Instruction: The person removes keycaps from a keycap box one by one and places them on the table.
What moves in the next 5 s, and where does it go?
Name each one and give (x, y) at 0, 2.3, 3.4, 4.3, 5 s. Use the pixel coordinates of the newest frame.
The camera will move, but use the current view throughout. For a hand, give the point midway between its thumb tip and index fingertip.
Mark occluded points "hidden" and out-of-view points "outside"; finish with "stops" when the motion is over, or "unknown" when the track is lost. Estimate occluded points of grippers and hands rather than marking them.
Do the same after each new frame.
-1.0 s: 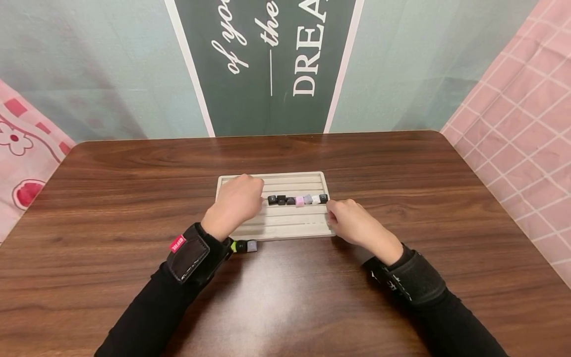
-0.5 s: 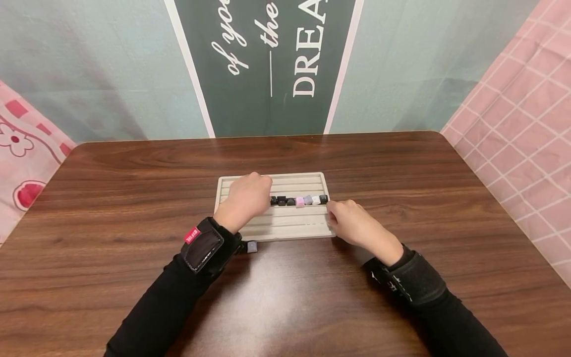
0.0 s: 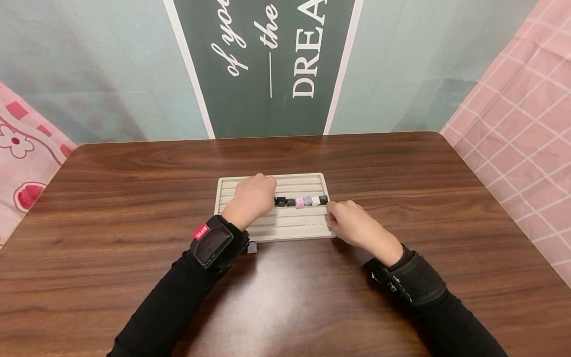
black keycap: hidden (275, 203) (268, 218) (270, 235) (272, 243)
left hand: (272, 197) (271, 202) (265, 221) (268, 237) (271, 246)

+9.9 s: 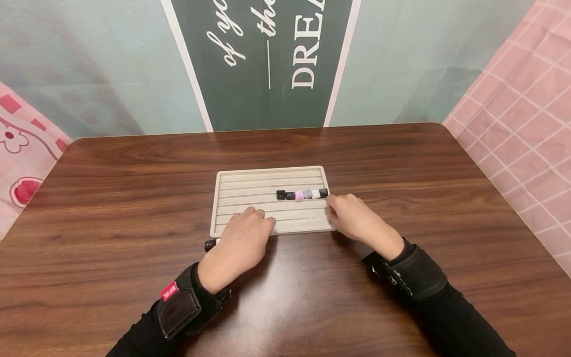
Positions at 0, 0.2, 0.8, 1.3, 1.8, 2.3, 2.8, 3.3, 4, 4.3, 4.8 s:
left hand: (267, 237) (265, 234) (234, 223) (212, 217) (210, 219) stops

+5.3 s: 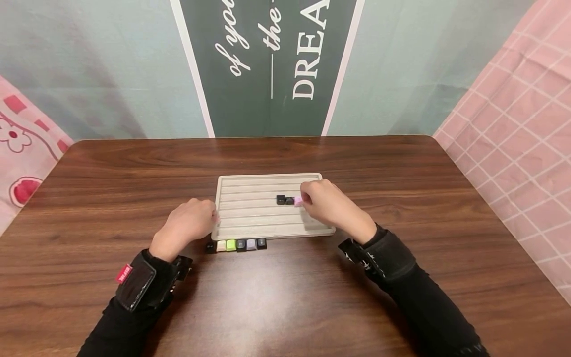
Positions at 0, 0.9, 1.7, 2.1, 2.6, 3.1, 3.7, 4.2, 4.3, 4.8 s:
right hand: (311, 203) (291, 200) (289, 203) (289, 202) (290, 202) (291, 199) (289, 201) (290, 198) stops

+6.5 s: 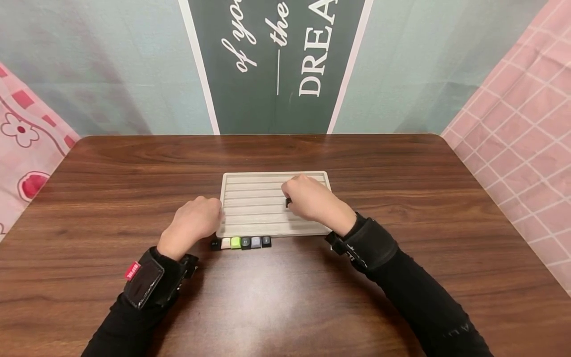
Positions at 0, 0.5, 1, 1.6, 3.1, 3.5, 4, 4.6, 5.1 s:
black keycap: (288, 202) (290, 214) (289, 228) (283, 239) (276, 240) stops
right hand: (298, 204) (301, 216) (298, 231) (293, 243) (285, 241) (284, 241) (289, 236) (300, 221) (309, 203)

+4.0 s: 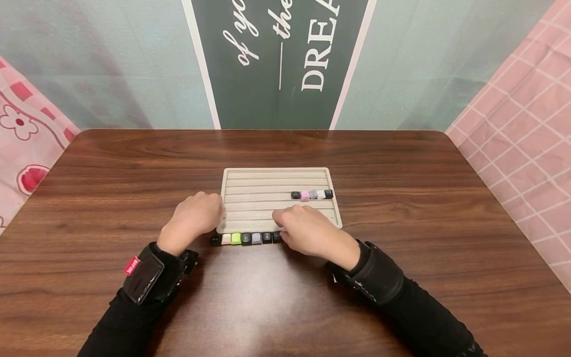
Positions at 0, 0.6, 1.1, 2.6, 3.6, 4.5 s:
right hand: (290, 234) (302, 218) (311, 200) (306, 193) stops

